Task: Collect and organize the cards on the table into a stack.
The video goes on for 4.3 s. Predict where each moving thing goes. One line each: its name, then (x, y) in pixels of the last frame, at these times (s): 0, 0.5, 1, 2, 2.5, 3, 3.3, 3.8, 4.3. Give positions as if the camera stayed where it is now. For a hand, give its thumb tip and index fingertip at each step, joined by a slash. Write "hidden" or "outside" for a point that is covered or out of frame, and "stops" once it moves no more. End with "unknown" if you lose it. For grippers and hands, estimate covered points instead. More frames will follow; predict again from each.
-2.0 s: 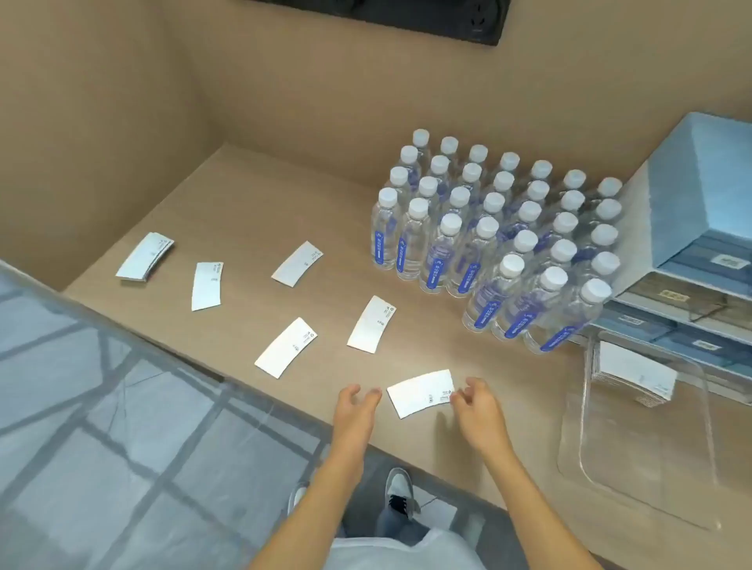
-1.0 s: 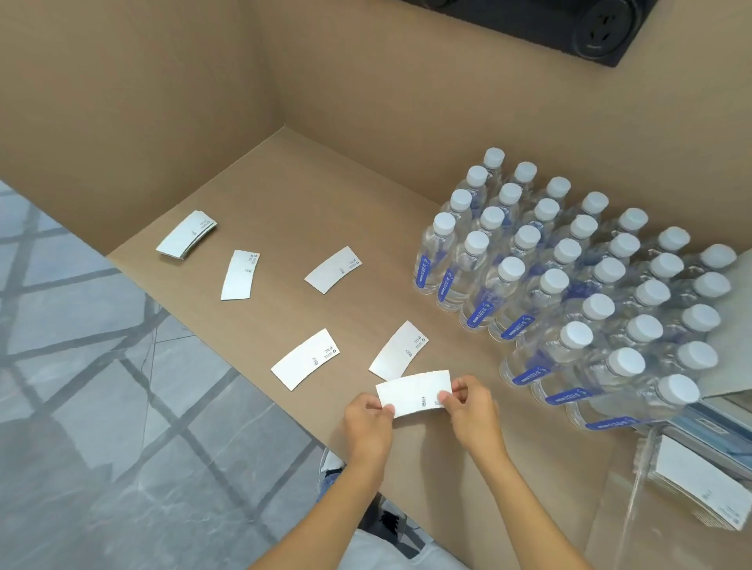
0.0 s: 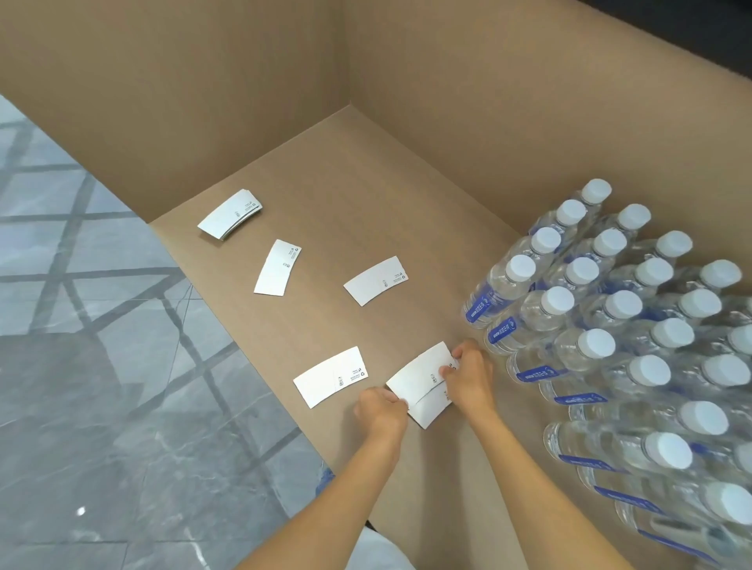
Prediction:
white curved card: (419, 375) (365, 369) (332, 374) (368, 262) (356, 257) (279, 265) (272, 269) (308, 261) (452, 365)
white curved card: (430, 404) (366, 403) (331, 405) hidden hidden hidden hidden hidden hidden
left hand: (399, 408)/(401, 403) (336, 400)/(337, 398) (303, 405)/(302, 401) (347, 283)/(343, 282) (335, 275)/(329, 273) (278, 293)/(265, 296) (274, 295)/(259, 296) (292, 289)/(290, 289) (420, 367)/(420, 364)
right hand: (447, 369)/(454, 358) (389, 371)/(394, 362) (359, 373)/(367, 366) (390, 261)/(391, 256) (378, 256)/(376, 248) (296, 253)/(288, 245) (295, 258)/(287, 251) (327, 260)/(326, 255) (466, 395)/(463, 390)

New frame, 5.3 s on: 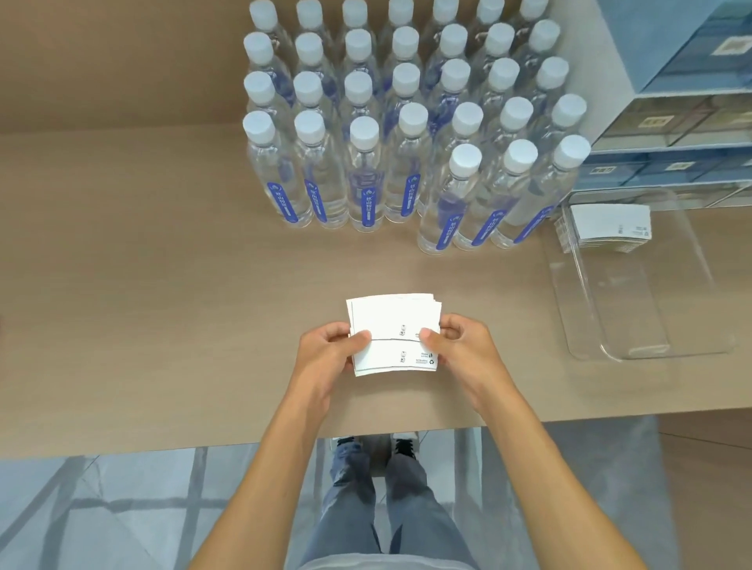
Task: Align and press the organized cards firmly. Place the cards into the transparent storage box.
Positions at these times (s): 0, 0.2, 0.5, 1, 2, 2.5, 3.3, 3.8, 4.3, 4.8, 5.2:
white curved card: (396, 321) (396, 318) (397, 334) (394, 341) (383, 338) (379, 330) (87, 384) outside outside outside (65, 292)
small stack of white cards: outside outside outside outside outside outside outside outside outside (7, 350) (123, 315)
left hand: (368, 336)/(367, 334) (367, 333)/(366, 326) (368, 344)/(369, 332) (367, 352)/(362, 321) (374, 331)/(378, 325) (362, 344)/(346, 307) (83, 413)/(61, 424) outside outside outside (51, 317)/(45, 307)
right hand: (423, 334)/(419, 328) (423, 334)/(420, 321) (427, 339)/(423, 320) (421, 350)/(416, 319) (416, 319)/(399, 329) (397, 333)/(406, 304) (103, 360)/(99, 347) outside outside outside (69, 280)/(102, 275)

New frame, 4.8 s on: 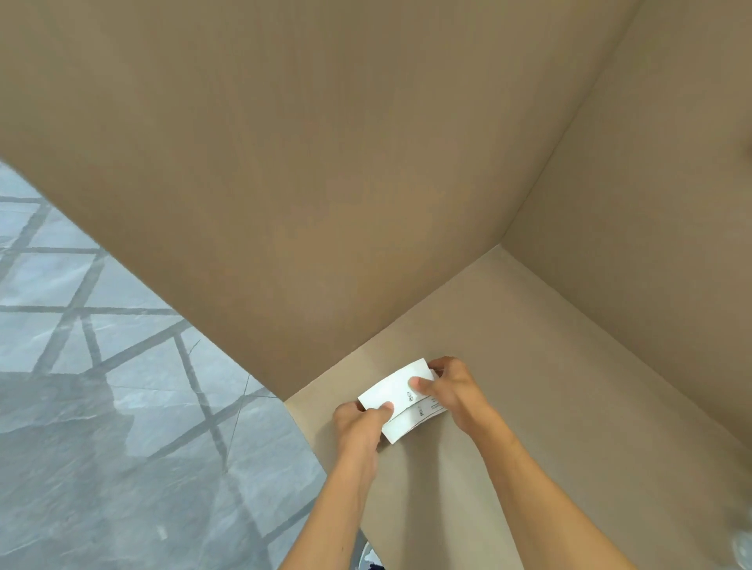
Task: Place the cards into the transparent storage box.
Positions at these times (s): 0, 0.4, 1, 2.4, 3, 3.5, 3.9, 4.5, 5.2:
white curved card: (396, 389) (524, 475) outside outside outside outside outside outside outside
small stack of white cards: (411, 420) (517, 508) hidden hidden hidden hidden hidden hidden hidden
left hand: (391, 410)/(389, 405) (500, 483)/(499, 467) outside outside outside outside outside outside unknown
right hand: (410, 383)/(420, 378) (546, 482)/(553, 483) outside outside outside outside outside outside unknown

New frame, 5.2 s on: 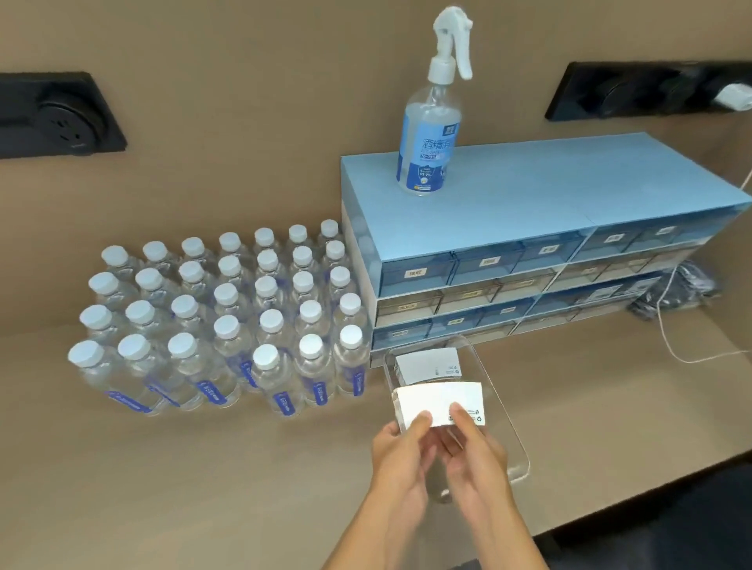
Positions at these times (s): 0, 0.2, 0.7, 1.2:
white curved card: (439, 404) (453, 397) (443, 395) (439, 396)
left hand: (431, 423)/(427, 419) (453, 409)/(449, 414) (439, 403)/(444, 409) (432, 403)/(441, 416)
right hand: (444, 413)/(445, 410) (455, 401)/(452, 404) (443, 398)/(441, 412) (444, 399)/(438, 418)

